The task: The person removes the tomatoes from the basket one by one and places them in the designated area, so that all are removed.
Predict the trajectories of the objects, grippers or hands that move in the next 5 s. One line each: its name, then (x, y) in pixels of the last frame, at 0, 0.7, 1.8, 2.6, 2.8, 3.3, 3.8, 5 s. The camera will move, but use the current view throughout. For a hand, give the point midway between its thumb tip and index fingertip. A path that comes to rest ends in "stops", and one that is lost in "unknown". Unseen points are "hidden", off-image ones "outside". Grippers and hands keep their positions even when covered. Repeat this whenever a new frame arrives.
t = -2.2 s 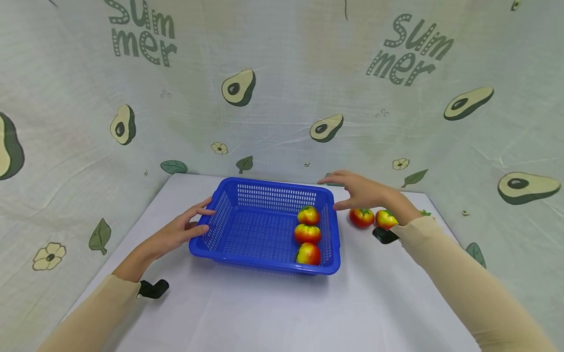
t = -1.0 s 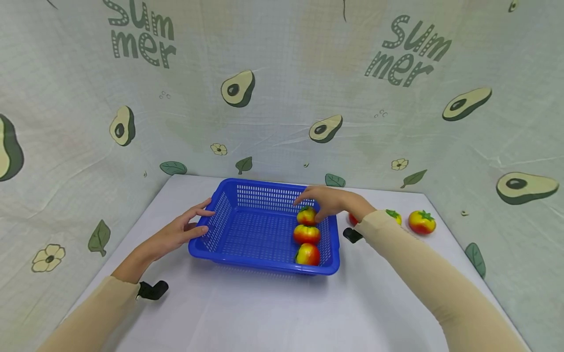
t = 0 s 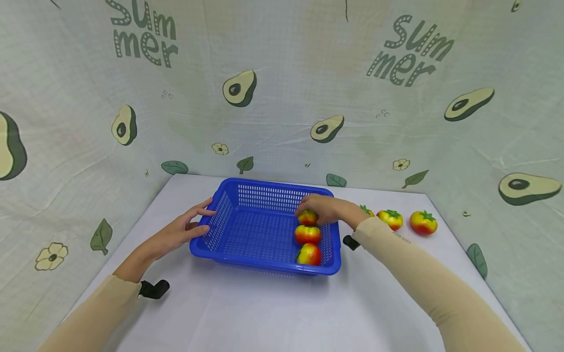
red and yellow tomato: (308, 217) (304, 217) (300, 208) (307, 202) (314, 198) (347, 203) (360, 214) (368, 241)
right hand: (308, 223) (304, 223) (299, 212) (306, 206) (314, 203) (344, 207) (358, 219) (365, 246)

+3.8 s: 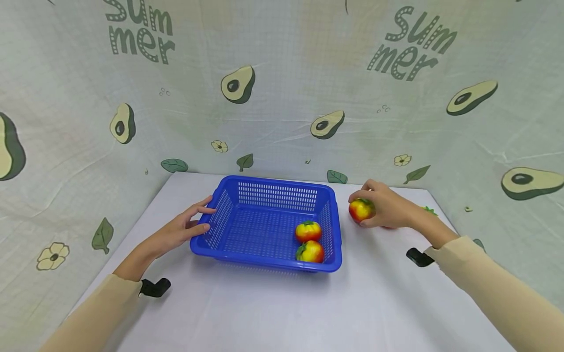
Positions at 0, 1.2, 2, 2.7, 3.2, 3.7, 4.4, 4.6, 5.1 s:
red and yellow tomato: (361, 210) (370, 238) (368, 237) (372, 243) stops
right hand: (359, 216) (366, 243) (364, 242) (358, 229) (333, 225) (314, 226) (308, 232) (307, 235) (305, 237)

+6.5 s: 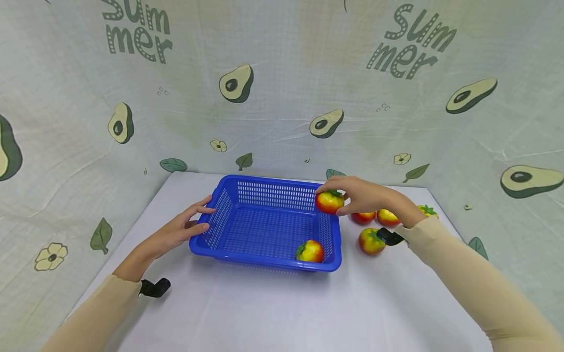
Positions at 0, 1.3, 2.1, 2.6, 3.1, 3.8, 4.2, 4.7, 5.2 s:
red and yellow tomato: (330, 201) (404, 219) (412, 230) (413, 233) (410, 238) (408, 244) stops
right hand: (328, 206) (402, 224) (410, 235) (410, 238) (408, 243) (405, 249) (405, 249) (404, 238) (363, 219)

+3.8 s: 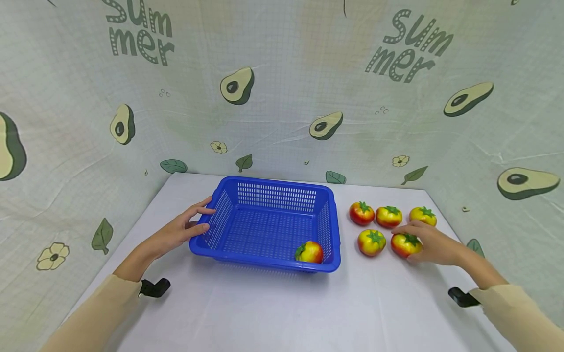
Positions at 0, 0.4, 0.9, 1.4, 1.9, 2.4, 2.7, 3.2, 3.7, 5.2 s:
red and yellow tomato: (310, 253) (310, 253) (310, 253) (310, 253) (310, 253) (310, 253) (310, 253) (308, 253) (307, 252) (345, 211)
right hand: (404, 250) (403, 250) (402, 239) (362, 220) (318, 228) (299, 244) (298, 252) (299, 259) (302, 262) (341, 216)

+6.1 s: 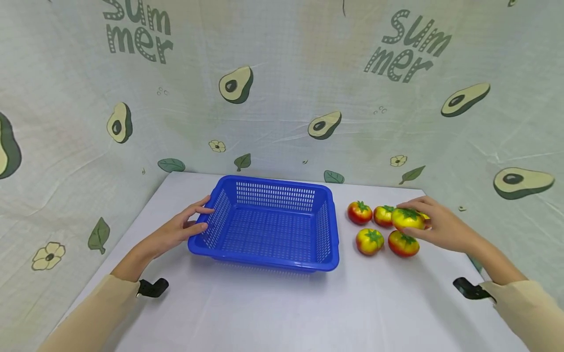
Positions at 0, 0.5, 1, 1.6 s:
red and yellow tomato: (408, 220) (429, 228) (435, 235) (436, 242)
right hand: (407, 223) (429, 230) (435, 238) (435, 244)

